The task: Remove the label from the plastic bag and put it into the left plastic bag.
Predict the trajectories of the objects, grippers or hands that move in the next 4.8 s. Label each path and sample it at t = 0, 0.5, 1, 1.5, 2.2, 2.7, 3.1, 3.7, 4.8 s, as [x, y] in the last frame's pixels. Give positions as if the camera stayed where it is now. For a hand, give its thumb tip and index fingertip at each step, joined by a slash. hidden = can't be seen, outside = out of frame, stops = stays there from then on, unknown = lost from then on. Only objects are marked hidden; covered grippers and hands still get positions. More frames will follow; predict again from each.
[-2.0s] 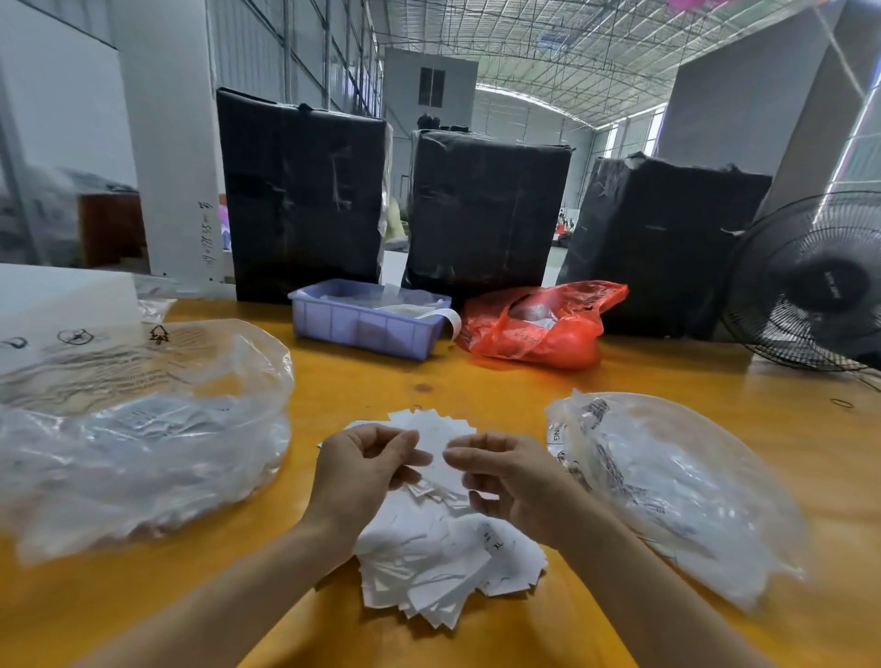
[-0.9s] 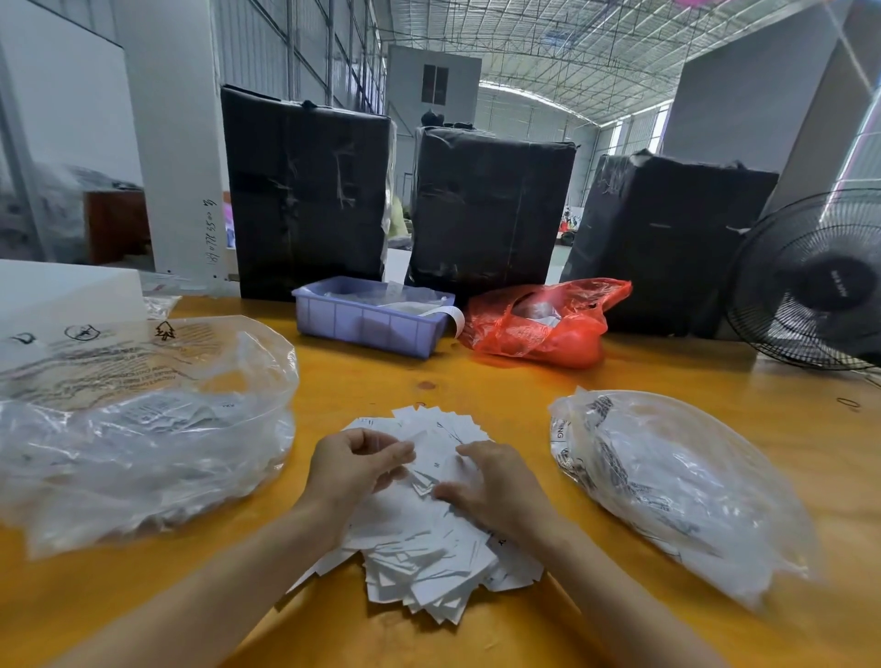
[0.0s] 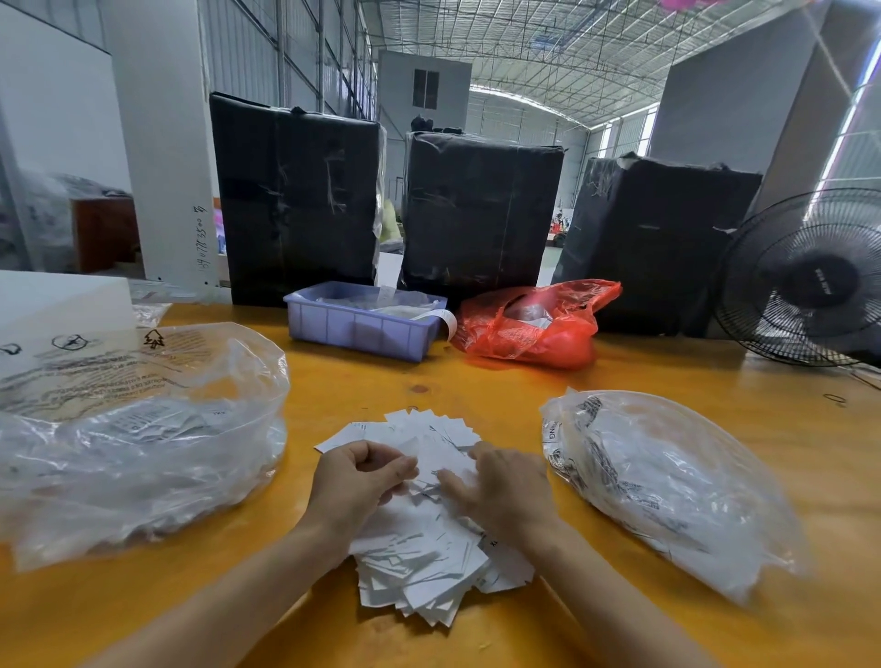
white printed label: hidden [494, 454] [471, 461] [472, 433] [474, 410] [458, 419] [462, 416] [448, 433] [401, 472]
small clear plastic sleeve: [409, 472] [408, 470] [420, 480] [416, 479] [425, 479] [423, 478] [422, 475] [413, 474] [400, 475]
left hand: [414, 460]/[404, 463] [410, 456]/[405, 456] [430, 462]/[426, 467] [427, 457]/[432, 468] [438, 455]/[444, 462] [438, 453]/[445, 462] [435, 453]/[441, 455] [426, 450]/[429, 450] [407, 425]/[425, 430]
right hand: [445, 466]/[467, 464] [495, 437]/[487, 434] [462, 434]/[457, 431] [462, 434]/[467, 431] [457, 419]/[465, 410] [445, 428]/[452, 420] [449, 423]/[455, 418] [438, 445]/[449, 436] [418, 456]/[412, 440]

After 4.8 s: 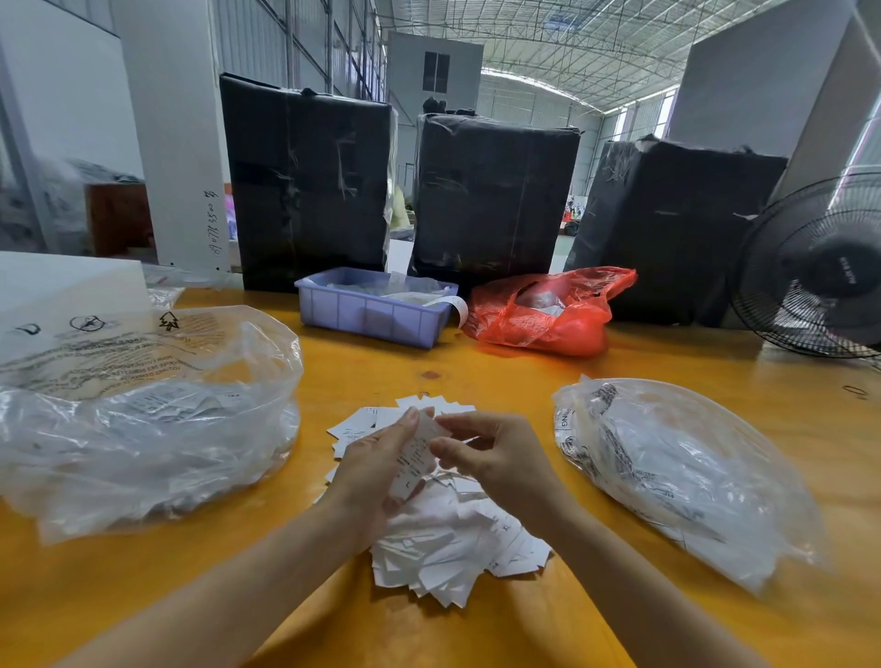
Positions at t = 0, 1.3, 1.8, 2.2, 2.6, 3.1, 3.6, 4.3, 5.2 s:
small clear plastic sleeve: hidden hidden hidden [671, 424] [537, 396] [463, 437] [450, 441] [404, 440] [434, 457]
left hand: [420, 409]/[438, 415] [130, 358]/[126, 350] [400, 420]/[409, 418] [439, 473]/[451, 475] [471, 414]/[466, 445] [459, 460]/[448, 437] [446, 434]/[443, 429] [410, 427]/[411, 422] [445, 447]/[442, 447]
right hand: [431, 440]/[425, 425] [649, 500]/[663, 483] [673, 451]/[677, 453] [673, 411]/[679, 432] [562, 373]/[570, 381] [474, 419]/[482, 412] [459, 429]/[468, 435] [448, 474]/[462, 431] [488, 447]/[492, 442]

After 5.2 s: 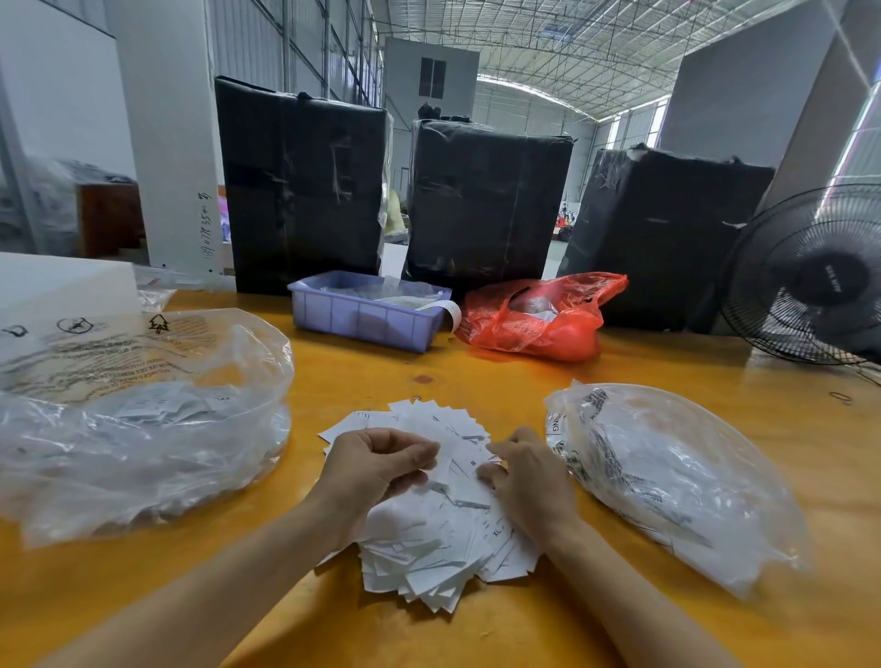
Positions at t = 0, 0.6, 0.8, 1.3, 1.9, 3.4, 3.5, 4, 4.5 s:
white printed label: hidden [482, 447] [483, 415] [463, 411] [455, 423] [463, 421] [462, 422] [460, 423] [462, 416]
right hand: [480, 452]/[483, 446] [482, 454]/[492, 459] [480, 433]/[488, 429] [453, 419]/[457, 409] [451, 432]/[453, 422] [457, 421]/[461, 418] stops

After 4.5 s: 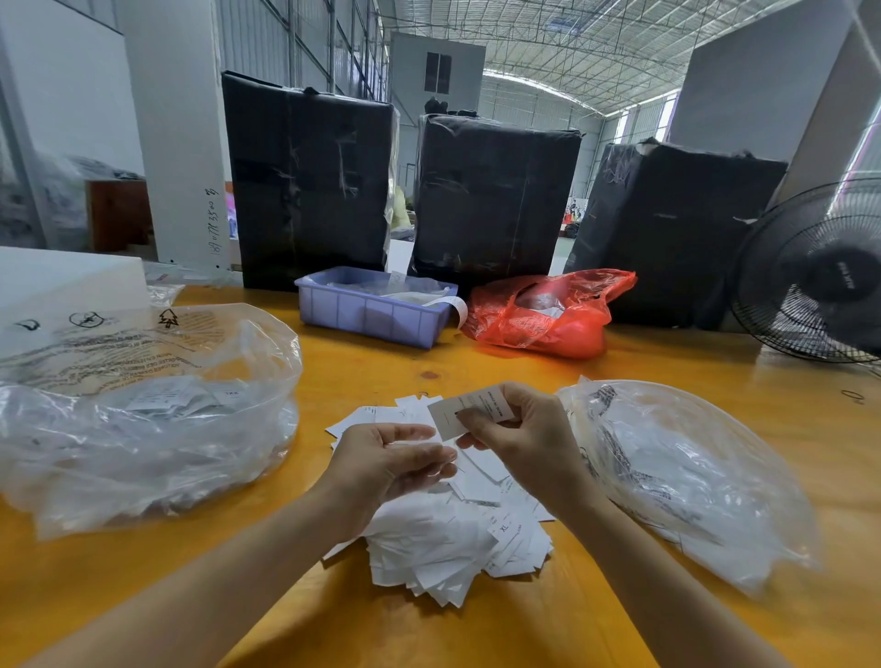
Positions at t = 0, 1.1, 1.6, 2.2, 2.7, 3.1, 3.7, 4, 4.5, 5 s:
small clear plastic sleeve: [431, 470] [431, 467] [428, 469] [430, 471] [433, 472] [432, 471] [435, 476] [435, 475] [426, 437] [412, 430]
white printed label: [469, 412] [462, 415] [460, 420] [464, 425] [469, 420] [470, 424] [475, 434] [474, 440] [439, 450] [456, 440]
left hand: [449, 458]/[439, 434] [451, 460]/[462, 456] [449, 461]/[459, 456] [448, 462]/[453, 447] [453, 466]/[455, 446] [454, 464]/[454, 444] [456, 472]/[442, 439] [453, 470]/[442, 441] [450, 430]/[441, 411] [424, 407]/[428, 404]
right hand: [462, 413]/[470, 414] [453, 415]/[461, 415] [451, 423]/[458, 419] [447, 432]/[457, 422] [452, 425]/[463, 416] [452, 427]/[462, 417] [457, 443]/[466, 434] [455, 449]/[464, 443] [430, 457]/[431, 455] [447, 450]/[445, 443]

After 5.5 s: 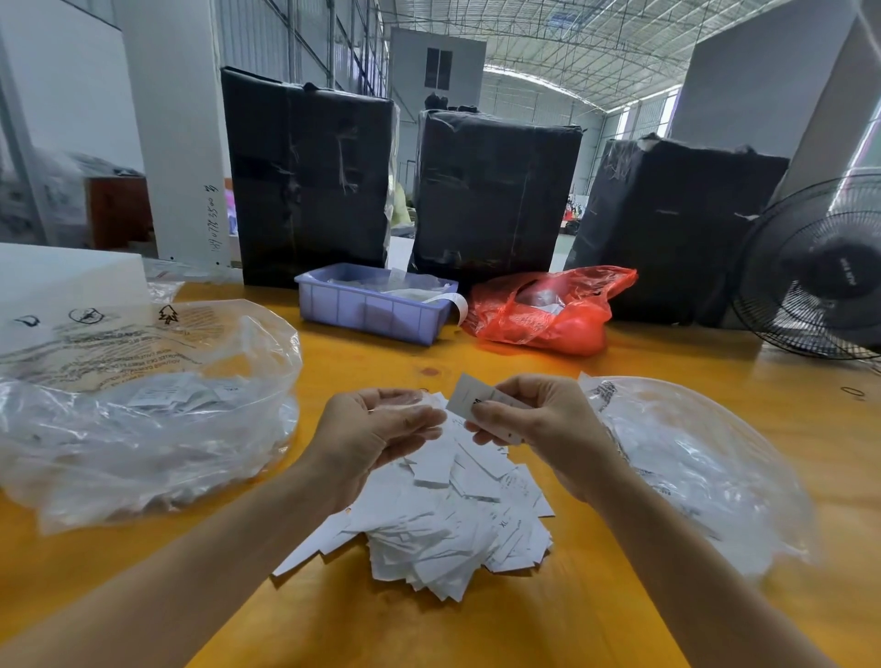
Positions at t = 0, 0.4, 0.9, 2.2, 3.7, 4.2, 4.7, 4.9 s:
small clear plastic sleeve: [423, 426] [425, 424] [422, 422] [448, 453] [444, 451] [249, 332] hidden hidden
white printed label: [486, 409] [487, 412] [483, 418] [468, 447] [446, 449] [249, 332] hidden hidden
left hand: [439, 411]/[426, 395] [431, 405]/[427, 397] [428, 400]/[426, 394] [456, 450]/[457, 446] [442, 430]/[445, 442] [230, 318]/[231, 330] [139, 369]/[128, 367] [253, 332]/[252, 333]
right hand: [474, 410]/[475, 404] [474, 411]/[474, 407] [471, 416]/[474, 415] [451, 476]/[468, 414] [465, 423]/[457, 408] [600, 371]/[592, 371] [627, 476]/[639, 463] [632, 461]/[634, 462]

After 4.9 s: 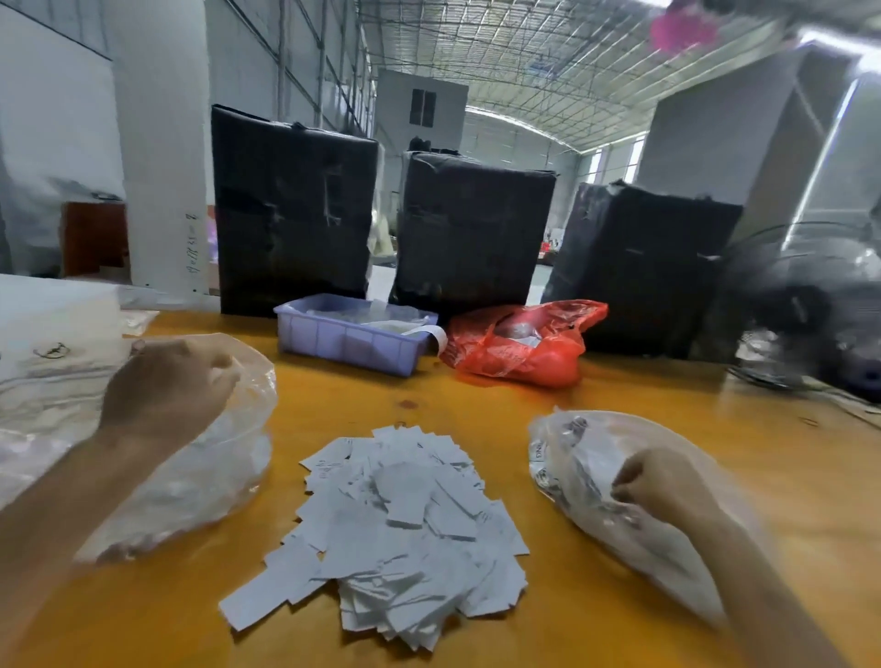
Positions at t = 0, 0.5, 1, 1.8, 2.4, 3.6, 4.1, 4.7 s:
small clear plastic sleeve: hidden hidden hidden [653, 442] [444, 466] [424, 471] [423, 475] [398, 449]
left hand: [235, 368]/[234, 369] [408, 500]/[418, 502] [404, 495]/[416, 497] [407, 473]/[416, 467] [456, 467]/[441, 462] [414, 463]/[415, 478] [416, 472]/[401, 453] [394, 448]/[396, 449]
right hand: [611, 497]/[614, 498] [641, 498]/[644, 502] [664, 492]/[646, 483] [664, 446]/[673, 456] [440, 449]/[445, 477] [431, 453]/[435, 479] [451, 472]/[449, 466] [416, 471]/[428, 469]

